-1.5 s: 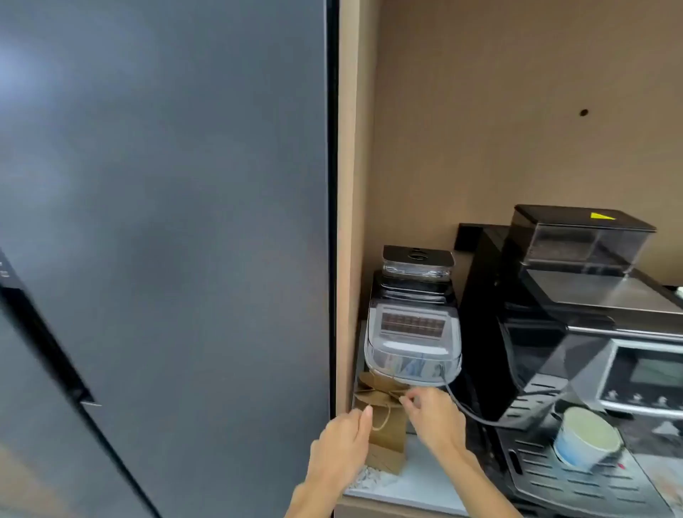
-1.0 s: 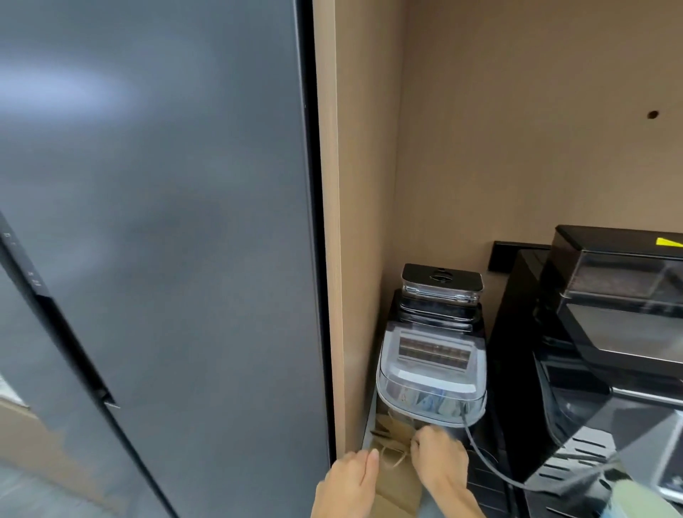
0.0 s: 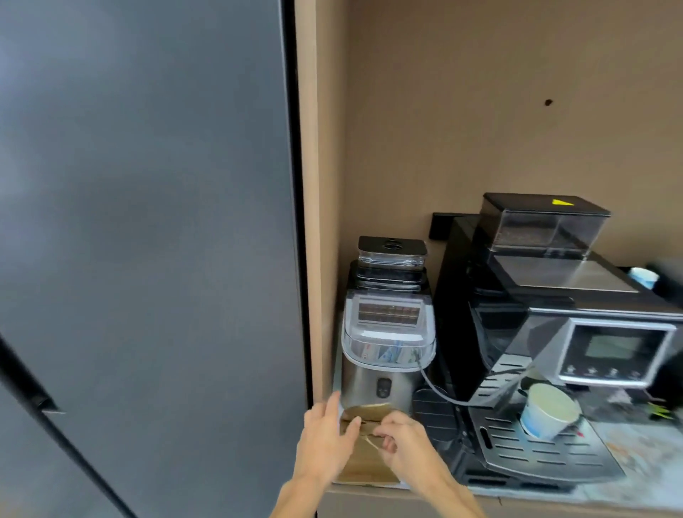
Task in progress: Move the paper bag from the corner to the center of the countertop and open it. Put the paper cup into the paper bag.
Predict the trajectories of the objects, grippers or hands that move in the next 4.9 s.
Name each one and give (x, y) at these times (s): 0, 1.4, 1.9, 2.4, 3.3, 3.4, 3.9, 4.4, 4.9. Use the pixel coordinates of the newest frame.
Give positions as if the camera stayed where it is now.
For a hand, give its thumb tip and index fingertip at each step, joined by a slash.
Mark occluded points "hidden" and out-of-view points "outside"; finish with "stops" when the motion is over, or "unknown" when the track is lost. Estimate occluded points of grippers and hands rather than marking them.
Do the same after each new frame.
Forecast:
brown paper bag: (368, 449) outside outside outside outside outside outside outside outside
left hand: (357, 414)/(339, 387) outside outside outside outside/(677, 379) outside/(672, 381) (671, 413)/outside outside/(665, 367) outside/(667, 364)
right hand: (382, 449)/(368, 434) outside outside outside outside outside outside outside/(682, 372) (639, 280)/(635, 282)

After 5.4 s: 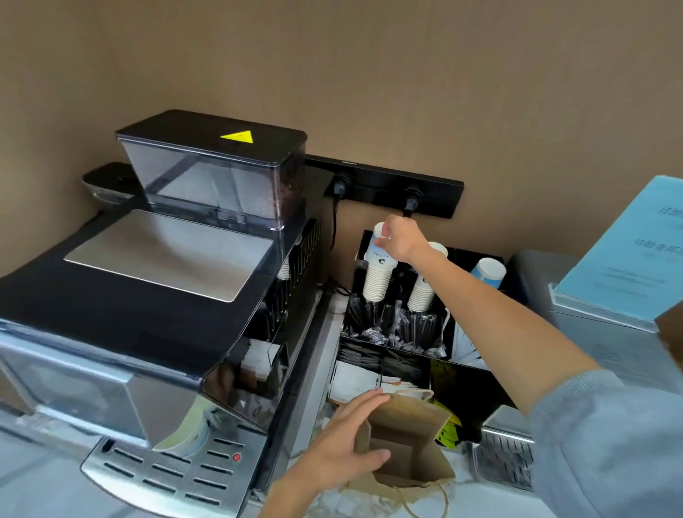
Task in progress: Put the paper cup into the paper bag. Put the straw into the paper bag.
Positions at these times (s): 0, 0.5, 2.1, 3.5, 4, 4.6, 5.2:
brown paper bag: (401, 446) (402, 448) (405, 458) (415, 459) (410, 450) (415, 447) (416, 451)
blue and white paper cup: (381, 245) (398, 212) (395, 446) hidden (394, 448) stops
thin black wrapped straw: hidden hidden hidden hidden hidden (397, 317) (459, 275)
left hand: (391, 451)/(393, 395) (391, 451)/(395, 395) (393, 466)/(399, 395) (402, 470)/(406, 398) (398, 453)/(403, 393) (401, 454)/(407, 395) (401, 456)/(408, 395)
right hand: (377, 239)/(389, 238) (405, 197)/(408, 182) (422, 485)/(402, 432) unknown

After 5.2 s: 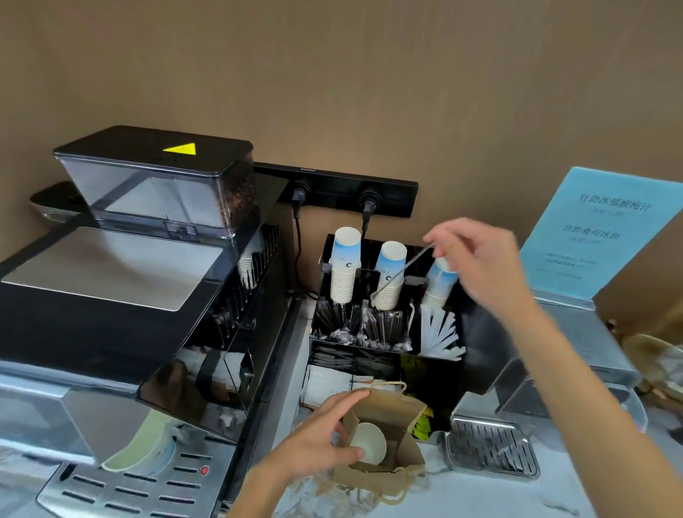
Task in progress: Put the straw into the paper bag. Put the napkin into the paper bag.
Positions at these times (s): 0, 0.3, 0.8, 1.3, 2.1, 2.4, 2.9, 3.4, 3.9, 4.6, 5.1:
brown paper bag: (381, 443) (380, 441) (379, 451) (387, 458) (392, 465) (398, 460) (434, 464) (436, 458) (441, 455) (438, 458) (448, 455)
thin black wrapped straw: (403, 269) (401, 394) hidden hidden hidden hidden hidden hidden hidden hidden hidden
white paper napkin: hidden hidden hidden hidden outside outside outside outside outside (561, 465) hidden
left hand: (367, 450)/(372, 390) (367, 456)/(370, 389) (367, 460)/(370, 388) (372, 461)/(374, 390) (379, 469)/(383, 394) (389, 466)/(395, 398) (428, 475)/(426, 408) (429, 475)/(432, 412) (431, 474)/(437, 412) (439, 483)/(432, 408) (440, 494)/(433, 409)
right hand: (437, 230)/(425, 241) (406, 356)/(404, 370) (377, 449)/(377, 459) (356, 429)/(351, 416) (384, 445)/(377, 453) (417, 430)/(409, 431) outside outside outside (549, 457)/(534, 443) (437, 458)/(432, 445)

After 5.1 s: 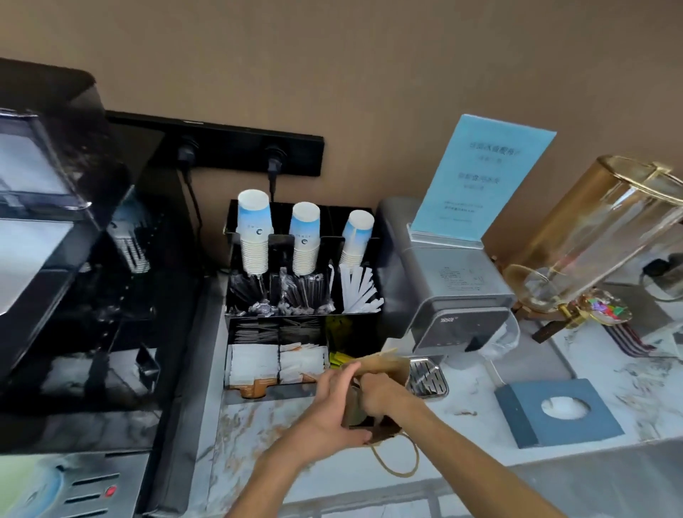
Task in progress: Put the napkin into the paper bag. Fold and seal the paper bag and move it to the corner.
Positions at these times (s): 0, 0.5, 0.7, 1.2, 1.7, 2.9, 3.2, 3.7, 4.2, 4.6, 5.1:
brown paper bag: (376, 397) (377, 397) (376, 407) (368, 404) (364, 403) (350, 426) (351, 427) (352, 422) (374, 414) (479, 464) outside
left hand: (371, 434)/(359, 360) (368, 430)/(356, 359) (367, 425)/(357, 359) (304, 435)/(316, 388) (341, 417)/(345, 405) (345, 416)/(351, 401) (345, 414)/(344, 416) (331, 422)/(321, 425) (351, 404)/(348, 411) (460, 430)/(443, 433) (674, 494)/(659, 497)
right hand: (366, 403)/(361, 392) (360, 406)/(357, 403) (373, 395)/(365, 399) (434, 452)/(412, 425) (381, 415)/(377, 396) (347, 422)/(347, 404) (351, 417)/(358, 412) (373, 421)/(378, 421) (398, 418)/(410, 432) (509, 467)/(523, 500) outside

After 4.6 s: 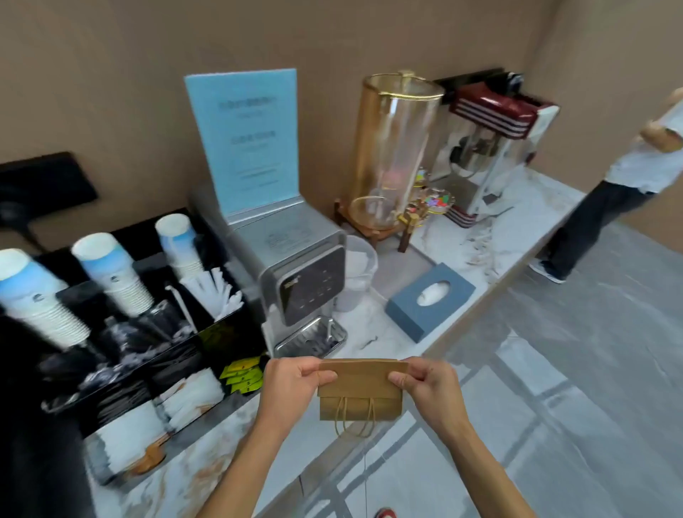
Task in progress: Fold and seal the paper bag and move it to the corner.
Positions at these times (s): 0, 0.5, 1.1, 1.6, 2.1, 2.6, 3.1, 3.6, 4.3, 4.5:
brown paper bag: (361, 389) (518, 346) (577, 273) (583, 204) (606, 183) (612, 160) (567, 144) (532, 153) (526, 160) (525, 160)
left hand: (337, 372)/(325, 383) (488, 321)/(477, 331) (551, 256)/(537, 253) (560, 197)/(558, 196) (598, 171)/(571, 182) (592, 158)/(598, 154) (552, 144)/(554, 143) (521, 155)/(523, 155) (516, 159)/(512, 161) (516, 159)/(513, 157)
right hand: (387, 374)/(405, 392) (542, 333)/(542, 337) (596, 267)/(598, 272) (597, 204)/(616, 206) (623, 169)/(615, 191) (612, 160)/(636, 160) (568, 143)/(583, 141) (530, 153)/(538, 147) (520, 161)/(514, 162) (519, 158)/(515, 161)

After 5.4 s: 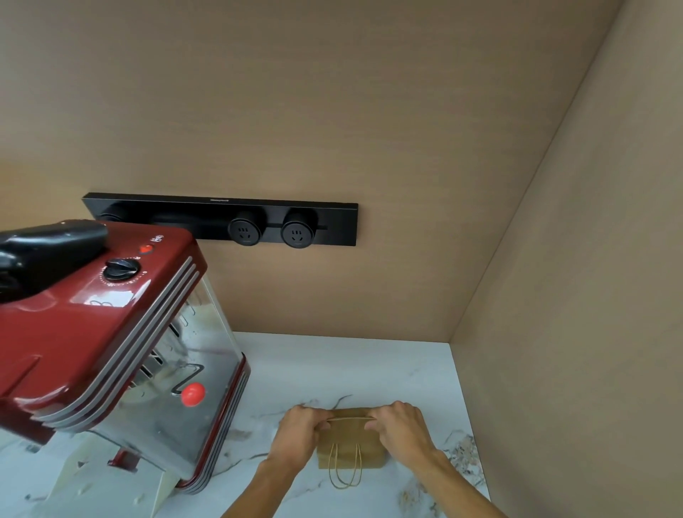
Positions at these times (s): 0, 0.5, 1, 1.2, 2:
left hand: (315, 431)/(329, 434) (326, 426)/(336, 429) (323, 429)/(328, 431) (323, 431)/(331, 425) (312, 498)/(326, 457)
right hand: (368, 420)/(375, 426) (360, 424)/(364, 416) (362, 425)/(368, 425) (362, 429)/(363, 428) (373, 468)/(359, 446)

